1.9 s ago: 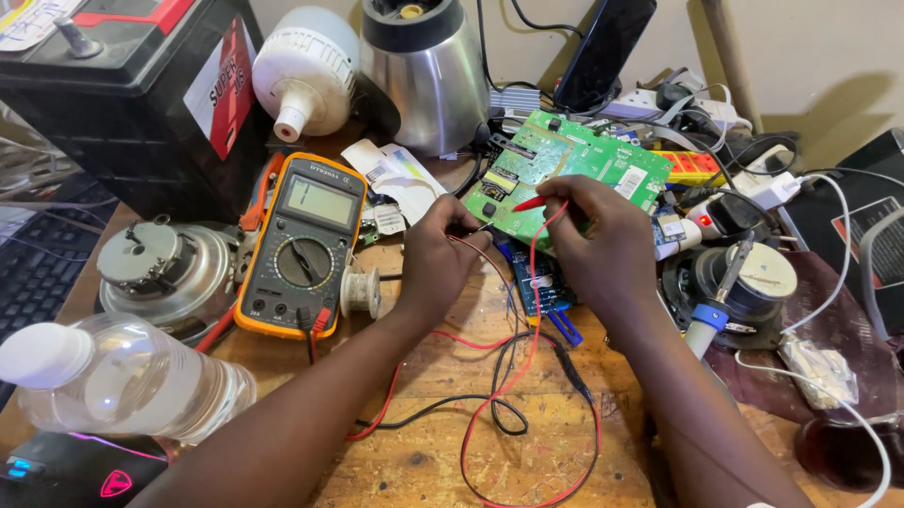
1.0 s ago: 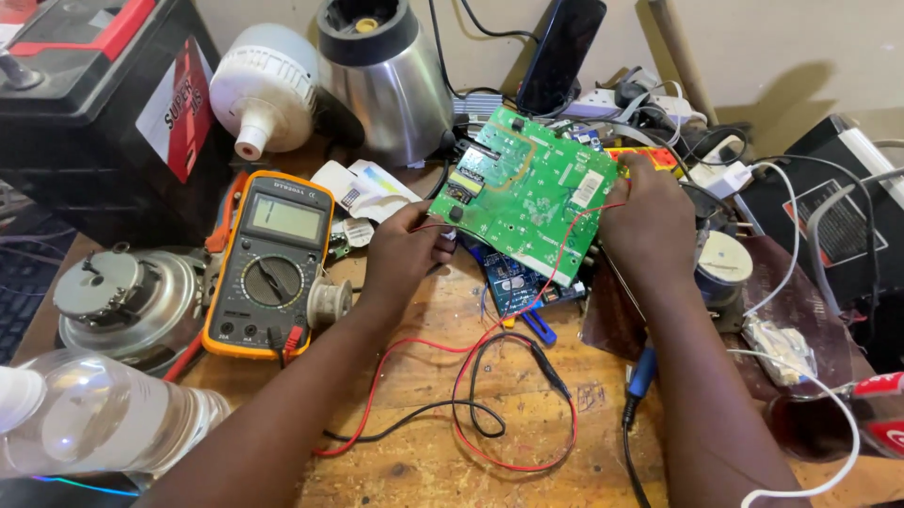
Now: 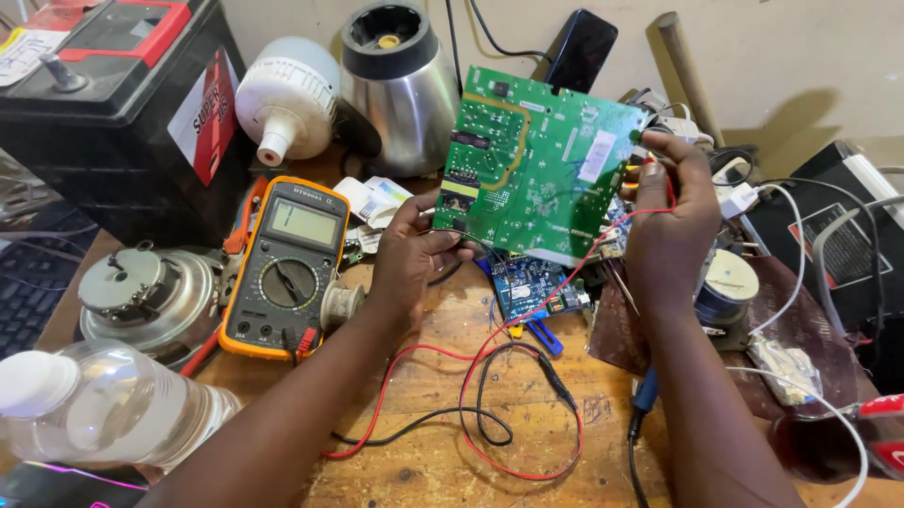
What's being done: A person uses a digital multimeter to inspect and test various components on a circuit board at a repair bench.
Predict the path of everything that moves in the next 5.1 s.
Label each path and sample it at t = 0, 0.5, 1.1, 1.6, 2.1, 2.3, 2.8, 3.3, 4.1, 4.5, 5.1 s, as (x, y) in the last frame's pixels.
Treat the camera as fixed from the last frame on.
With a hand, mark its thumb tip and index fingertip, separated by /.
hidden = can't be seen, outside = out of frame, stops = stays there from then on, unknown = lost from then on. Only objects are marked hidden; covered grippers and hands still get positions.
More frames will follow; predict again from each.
green circuit board: (537, 167) (535, 218) (509, 233) (521, 208) (513, 210) stops
red multimeter probe: (661, 183) (650, 189) (611, 220) (596, 219) (531, 227) (541, 223) (534, 229) (523, 236) stops
black multimeter probe: (441, 233) hidden hidden (428, 222) (416, 221) (439, 223) (462, 227) (473, 241) (478, 243) stops
left hand: (456, 236)/(450, 200) (432, 214)/(433, 201) (411, 233)/(408, 215) (418, 216)/(432, 205) (415, 223)/(432, 213) (448, 236)/(459, 212) (460, 236)/(481, 218) (502, 239)/(507, 224) (499, 241)/(513, 222) (505, 242)/(512, 220) (505, 245)/(514, 224)
right hand: (660, 169)/(647, 135) (642, 170)/(630, 152) (591, 205)/(571, 193) (601, 205)/(576, 187) (531, 237)/(512, 209) (541, 239)/(533, 214) (535, 237)/(524, 219) (526, 237)/(516, 227) stops

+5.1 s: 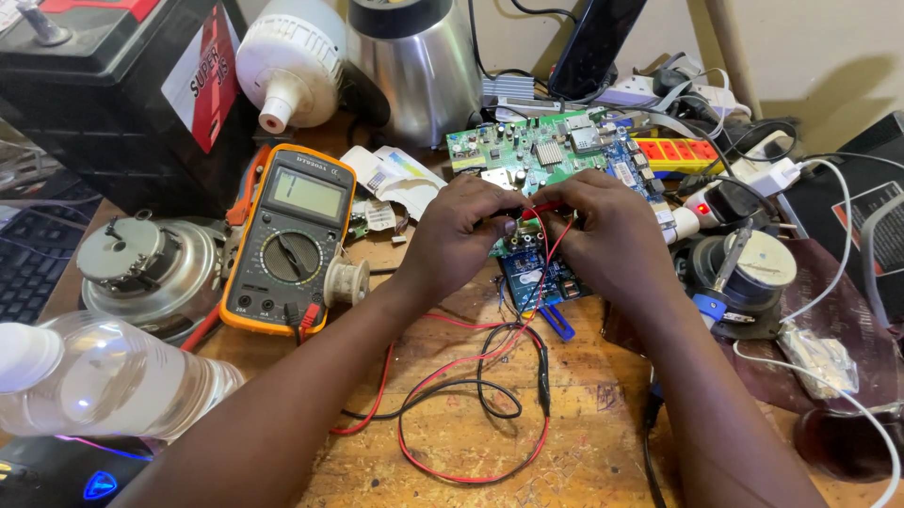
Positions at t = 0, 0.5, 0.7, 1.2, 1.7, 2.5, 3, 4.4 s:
red multimeter probe: (540, 210) (541, 207) (541, 209) (540, 209) (540, 206) (557, 204) (536, 214) (547, 206)
left hand: (520, 218)/(531, 195) (519, 221)/(529, 199) (518, 220)/(530, 200) (518, 220)/(529, 196) (517, 217)/(529, 192) (505, 207)/(524, 190) stops

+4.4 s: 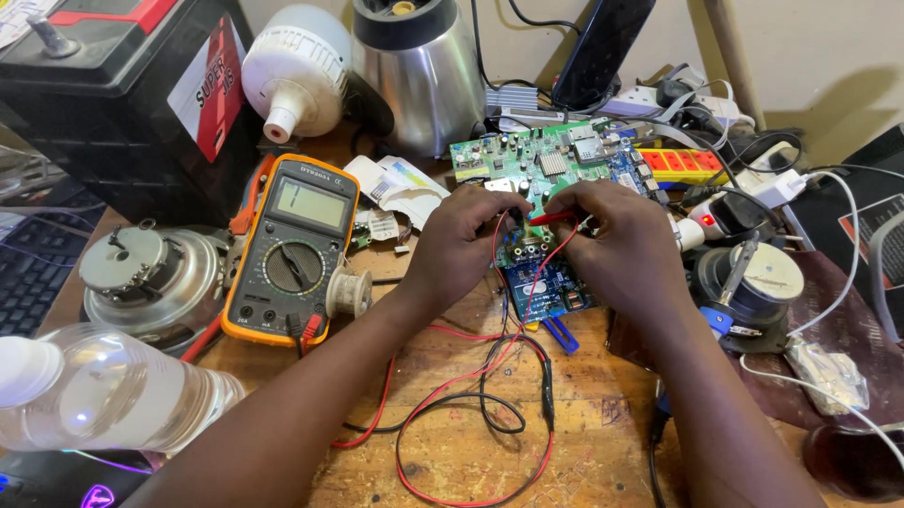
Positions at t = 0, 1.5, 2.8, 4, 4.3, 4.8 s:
red multimeter probe: (551, 217) (533, 230) (544, 225) (548, 223) (546, 225) (555, 221)
right hand: (555, 221)/(550, 208) (540, 238)/(535, 230) (551, 230)/(548, 221) (548, 228)/(547, 221) (548, 226)/(548, 220) (559, 224)/(555, 217)

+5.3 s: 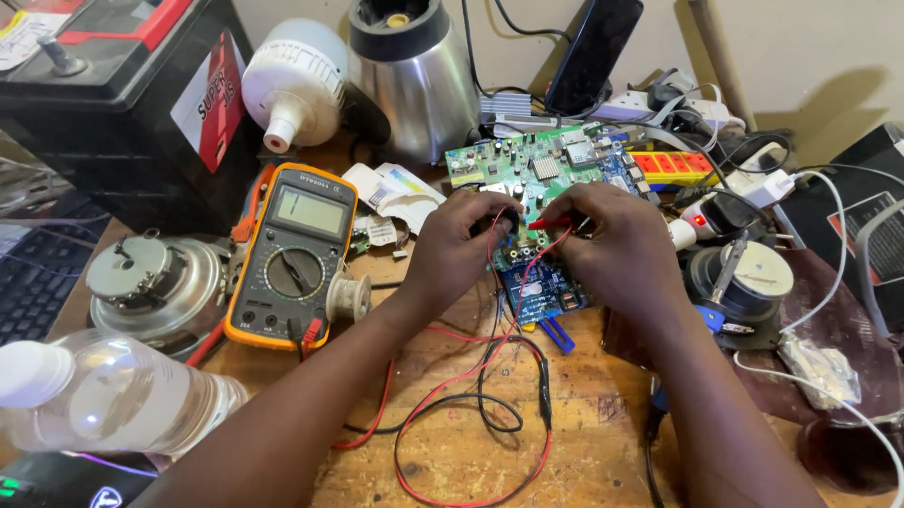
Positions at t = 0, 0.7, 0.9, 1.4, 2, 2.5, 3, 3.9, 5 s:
green circuit board: (527, 193) (527, 193) (527, 193) (527, 193) (527, 193) (527, 193) (527, 193) (533, 194) (538, 161)
red multimeter probe: (549, 222) (540, 226) (540, 226) (527, 228) (540, 224) (598, 186) (598, 184) (624, 182) (645, 171)
black multimeter probe: (494, 220) (491, 219) (492, 218) (489, 220) (491, 217) (486, 206) (497, 213) (476, 199) (425, 188)
left hand: (510, 221)/(520, 200) (506, 216)/(516, 200) (505, 215)/(515, 199) (507, 216)/(515, 198) (506, 216)/(516, 200) (496, 214)/(504, 194) (509, 223)/(513, 207) (474, 207)/(487, 194) (459, 199)/(444, 169)
right hand: (551, 229)/(548, 217) (544, 230)/(541, 218) (545, 227)/(541, 216) (534, 231)/(526, 220) (542, 228)/(540, 217) (605, 194)/(578, 176) (581, 188)/(578, 172) (618, 190)/(612, 170) (628, 184)/(638, 151)

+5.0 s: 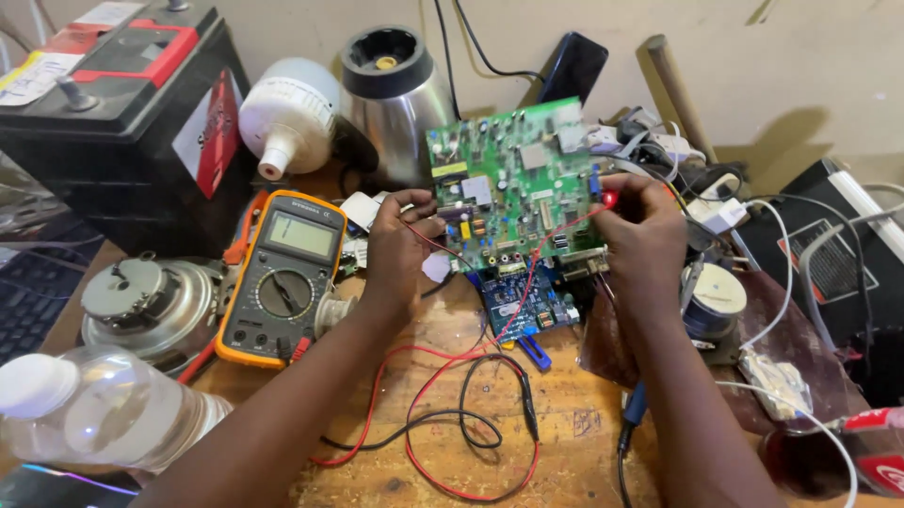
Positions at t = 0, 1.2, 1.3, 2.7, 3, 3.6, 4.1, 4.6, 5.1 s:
green circuit board: (514, 190) (506, 224) (501, 225) (492, 237) (492, 237) (492, 237) (492, 237) (496, 240) (503, 249)
red multimeter probe: (607, 200) (617, 187) (598, 213) (521, 226) (516, 228) (515, 224) (581, 236) (575, 235) (575, 231)
black multimeter probe: (410, 214) (448, 233) (438, 224) (467, 232) (471, 233) (473, 230) (426, 218) (421, 216) (405, 214)
left hand: (441, 225)/(427, 198) (443, 247)/(466, 243) (443, 229)/(466, 204) (474, 234)/(485, 221) (477, 231)/(486, 219) (479, 231)/(488, 220) (430, 222)/(441, 211) (411, 228)/(420, 207) (420, 223)/(426, 204)
right hand: (593, 212)/(601, 183) (620, 190)/(613, 178) (587, 199)/(578, 191) (528, 232)/(519, 214) (523, 236)/(517, 218) (523, 231)/(516, 215) (580, 215)/(565, 203) (561, 227)/(566, 198) (565, 220)/(560, 190)

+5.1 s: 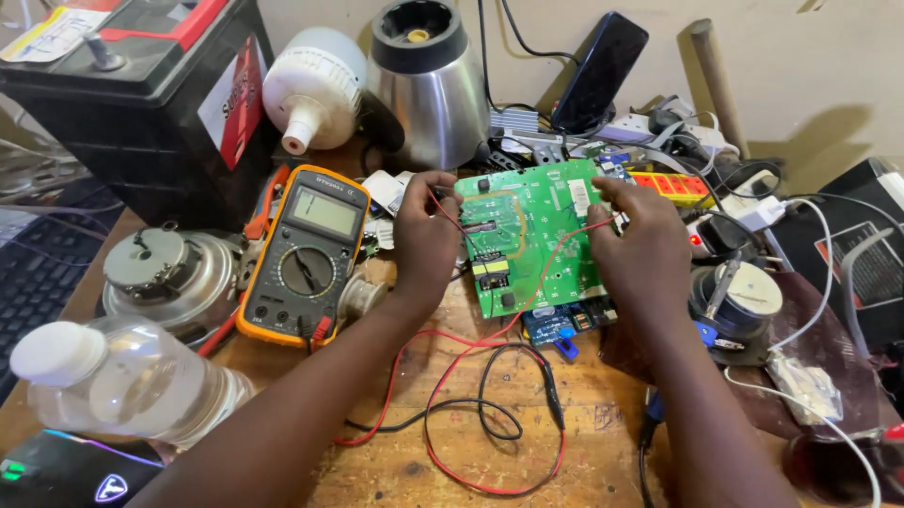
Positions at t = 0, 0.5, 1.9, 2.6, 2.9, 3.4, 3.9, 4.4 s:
green circuit board: (534, 236) (532, 257) stops
red multimeter probe: (610, 220) (642, 210) (535, 225) stops
black multimeter probe: (432, 195) (424, 195) (482, 218) stops
left hand: (448, 205)/(455, 185) (446, 201)/(447, 186) (490, 216)/(503, 210) (492, 217)/(503, 210) (492, 215)/(503, 209) (492, 213)/(502, 209) stops
right hand: (600, 208)/(597, 177) (625, 200)/(612, 186) (541, 233)/(534, 212) stops

